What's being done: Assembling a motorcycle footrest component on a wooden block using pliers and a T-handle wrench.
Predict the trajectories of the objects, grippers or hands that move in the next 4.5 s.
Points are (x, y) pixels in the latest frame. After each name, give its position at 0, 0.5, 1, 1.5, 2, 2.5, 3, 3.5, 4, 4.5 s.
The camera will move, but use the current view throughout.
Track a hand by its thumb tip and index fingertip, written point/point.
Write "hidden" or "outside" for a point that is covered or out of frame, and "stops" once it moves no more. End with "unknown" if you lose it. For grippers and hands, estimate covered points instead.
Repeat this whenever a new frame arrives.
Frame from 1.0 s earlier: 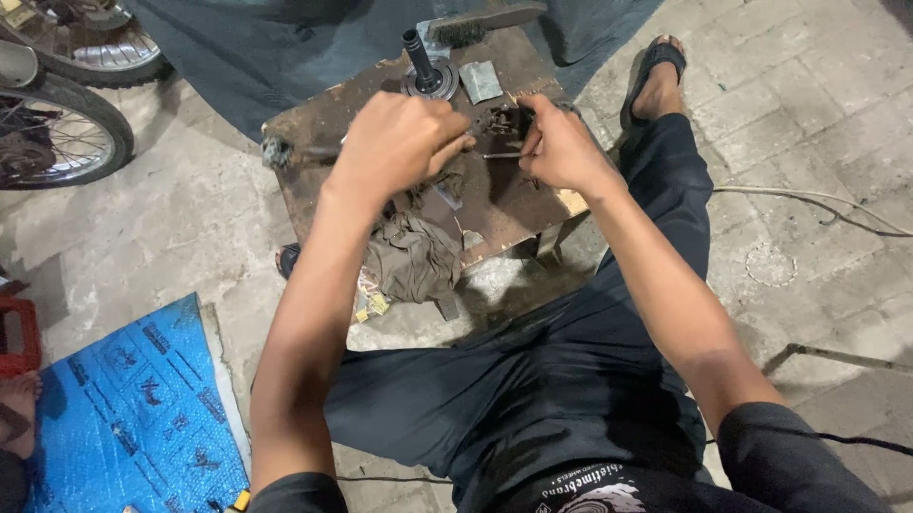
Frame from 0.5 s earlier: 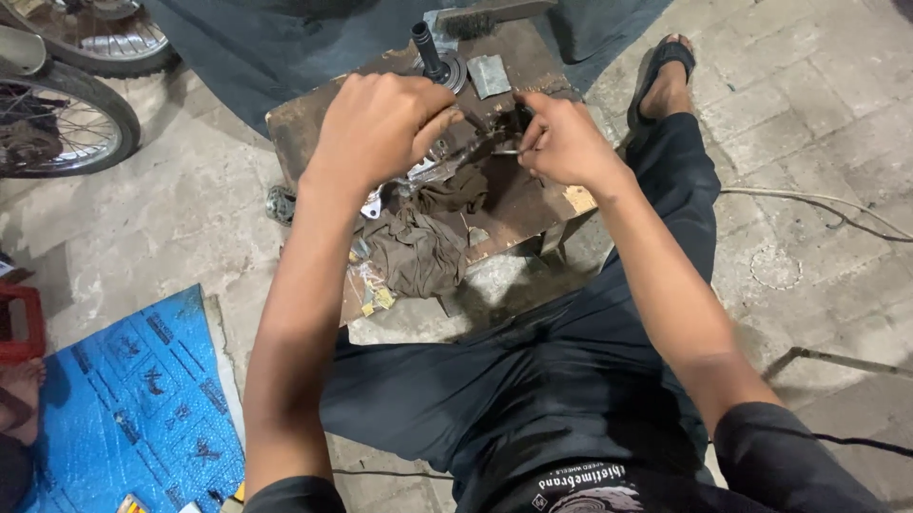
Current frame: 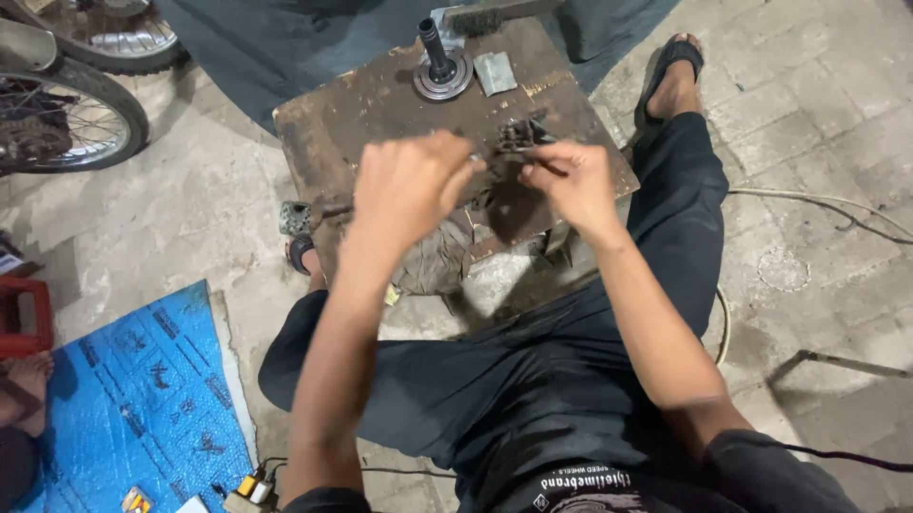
metal motorcycle footrest bar with side stand: (421, 192) (419, 187) (408, 181) (407, 182) (412, 183) (389, 178) (394, 198) (377, 174) (339, 222) (361, 242)
small dark coil spring: (542, 164) (520, 181) (515, 185) (504, 191) hidden hidden hidden (528, 191) stops
left hand: (469, 159)/(463, 158) (460, 139)/(449, 135) (451, 77)/(427, 72) (449, 62)/(426, 68) (424, 70)/(427, 71) (288, 181)/(239, 175) (309, 209)/(268, 200) (240, 163)/(202, 159) (244, 197)/(282, 164) (286, 197)/(339, 208)
right hand: (524, 170)/(524, 148) (507, 191)/(509, 176) (507, 195)/(506, 186) (505, 197)/(508, 191) (497, 142)/(500, 130) (435, 114)/(438, 105) (411, 79)/(411, 64) outside/(476, 27) (513, 43)/(506, 49) (509, 119)/(501, 135)

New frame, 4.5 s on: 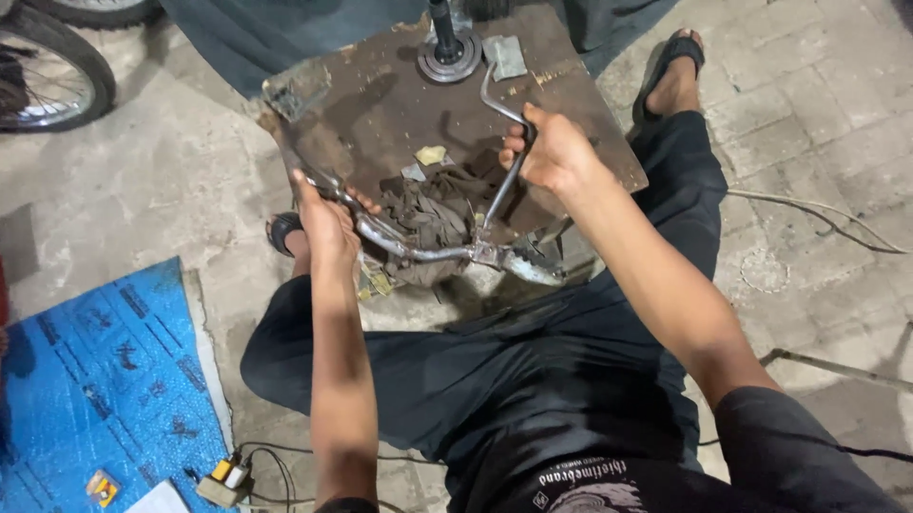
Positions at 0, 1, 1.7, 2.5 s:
left hand: (287, 168)/(343, 184) (307, 152)/(353, 179) (317, 114)/(339, 133) (342, 99)/(359, 127)
right hand: (527, 102)/(517, 118) (561, 130)/(567, 138) (549, 169)/(544, 170) (507, 211)/(510, 214)

